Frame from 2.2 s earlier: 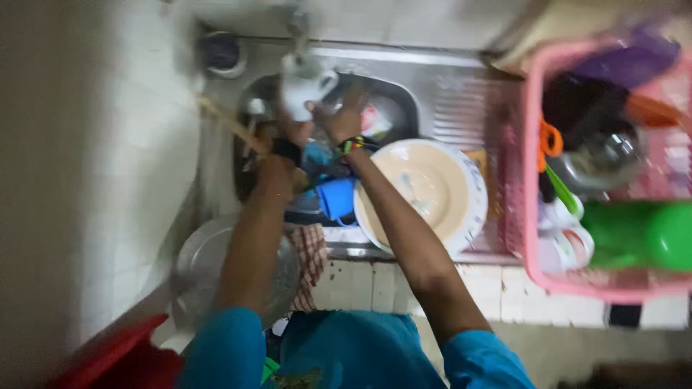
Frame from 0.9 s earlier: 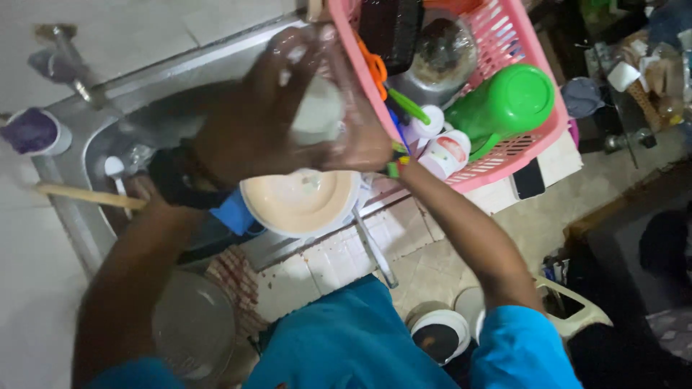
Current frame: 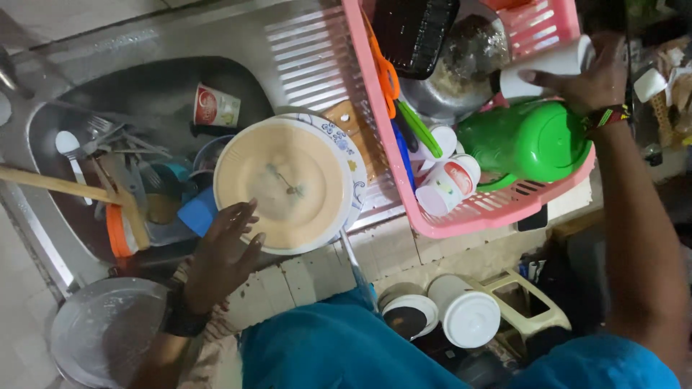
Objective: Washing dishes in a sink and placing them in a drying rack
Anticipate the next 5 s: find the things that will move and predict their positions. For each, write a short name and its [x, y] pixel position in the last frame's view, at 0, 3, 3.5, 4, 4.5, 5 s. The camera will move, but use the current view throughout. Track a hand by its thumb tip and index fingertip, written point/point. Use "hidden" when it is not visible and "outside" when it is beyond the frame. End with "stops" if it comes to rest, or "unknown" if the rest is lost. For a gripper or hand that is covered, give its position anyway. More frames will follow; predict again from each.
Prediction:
white mug: [546, 68] [504, 152] [513, 152] stops
green plastic jug: [524, 143] outside [401, 101] stops
white yogurt cup with red label: [216, 107] [216, 107] [216, 107] [222, 99] [198, 105] [130, 104]
left hand: [260, 241]/[255, 202] [507, 58]/[593, 6] [193, 273]/[193, 251] [221, 101]/[193, 86] [211, 99]/[181, 87] [168, 118]/[102, 85]
right hand: [528, 75]/[593, 46] [532, 145]/[543, 130] [557, 131]/[565, 138] [568, 123]/[577, 128] [558, 140]/[563, 131] [556, 136]/[552, 133]

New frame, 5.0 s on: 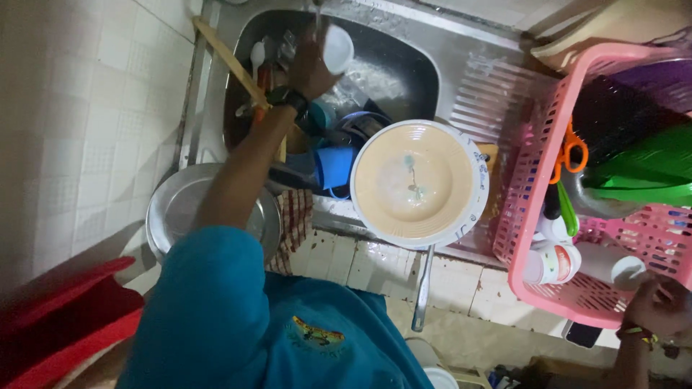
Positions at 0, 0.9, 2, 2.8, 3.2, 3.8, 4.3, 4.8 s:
white yogurt cup with red label: [334, 49] [277, 47] [325, 44] [295, 26] [302, 31] [320, 39] [332, 40] [297, 8]
left hand: [345, 74]/[327, 23] [317, 47]/[326, 23] [345, 78]/[310, 8] [301, 65]/[301, 62] [303, 65]/[317, 49] [309, 31]/[312, 41] [323, 13]/[320, 25] [294, 5]/[295, 4]

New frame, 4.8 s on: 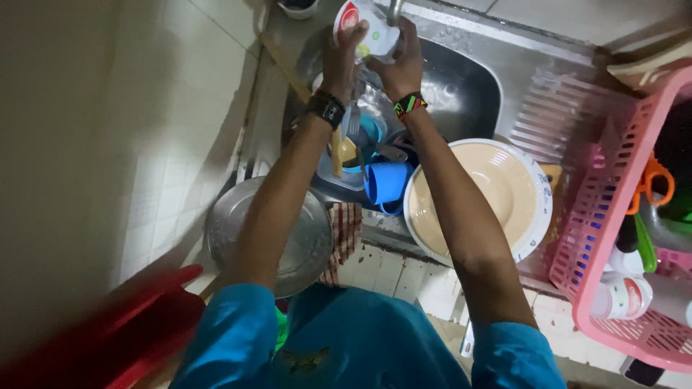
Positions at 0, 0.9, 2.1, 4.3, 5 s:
white yogurt cup with red label: [365, 29] [360, 34] [611, 215] outside [686, 277]
left hand: [361, 25]/[359, 21] [358, 49]/[366, 37] [356, 75]/[361, 71] [424, 163]/[431, 147] [436, 174]/[434, 151]
right hand: [366, 59]/[392, 21] [359, 61]/[392, 28] [605, 259]/[688, 234] outside [486, 246]/[525, 232]

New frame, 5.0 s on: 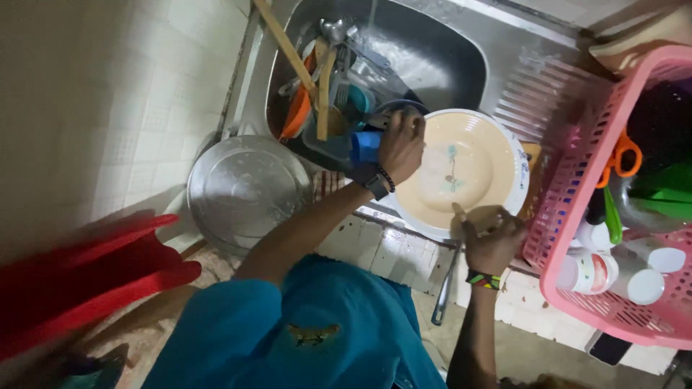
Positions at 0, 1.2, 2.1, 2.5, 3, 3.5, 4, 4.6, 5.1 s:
beige plate with flower print: [454, 173] [429, 94] [378, 18] [362, 28] [357, 26] [390, 25] outside outside [330, 11]
left hand: [422, 145]/[421, 120] [387, 75]/[383, 55] [340, 35]/[335, 22] [326, 34]/[315, 22] [332, 48]/[316, 44] [356, 58]/[356, 31] [361, 30]/[354, 16] [334, 13]/outside [309, 49]/[303, 37]
right hand: [466, 220]/[505, 205] [474, 185]/[506, 166] [395, 125]/[415, 100] [385, 156]/[405, 129] [407, 180]/[419, 154] [422, 196]/[434, 174] [409, 200]/[422, 179] [422, 219]/[432, 201] [410, 218]/[418, 199]

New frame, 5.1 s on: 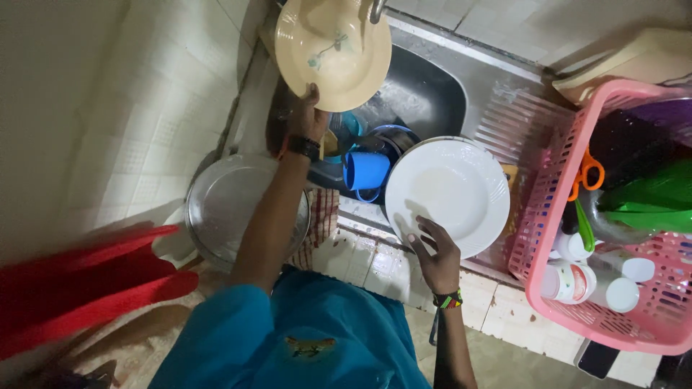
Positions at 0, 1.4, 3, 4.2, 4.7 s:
beige plate with flower print: [333, 51] [383, 79] [335, 62] [395, 90] [388, 76]
left hand: [313, 83]/[308, 72] [347, 130]/[341, 105] [302, 92]/[299, 81] [365, 65]/[391, 90] [349, 47]/[362, 37]
right hand: [410, 235]/[417, 217] [418, 106]/[426, 110] [381, 97]/[375, 99] [432, 132]/[434, 130] [444, 115]/[436, 94]

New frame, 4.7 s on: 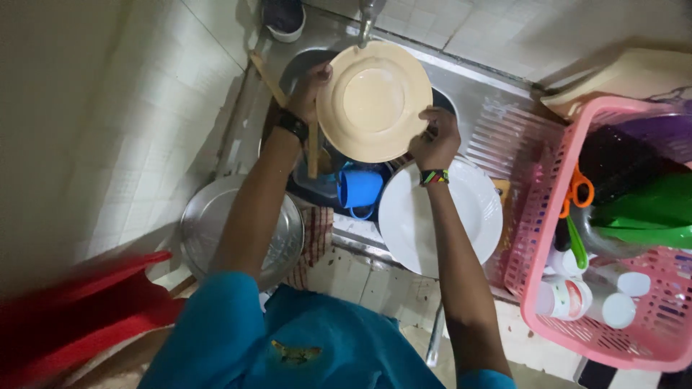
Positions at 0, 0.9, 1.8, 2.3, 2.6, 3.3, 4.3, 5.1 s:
beige plate with flower print: [374, 102] [358, 60] [353, 84] [314, 69] [311, 57] [314, 61] [378, 95] [378, 89]
left hand: [334, 75]/[348, 64] [313, 72]/[311, 63] [307, 79]/[314, 76] [295, 101]/[298, 95] [286, 93]/[283, 83] [285, 106]/[281, 94] [324, 79]/[328, 78] [342, 59]/[339, 56]
right hand: [432, 138]/[422, 118] [401, 88]/[399, 91] [395, 108]/[398, 110] [371, 72]/[364, 70] [363, 72]/[363, 59] [364, 72]/[364, 72] [426, 117]/[418, 115] [419, 124]/[418, 120]

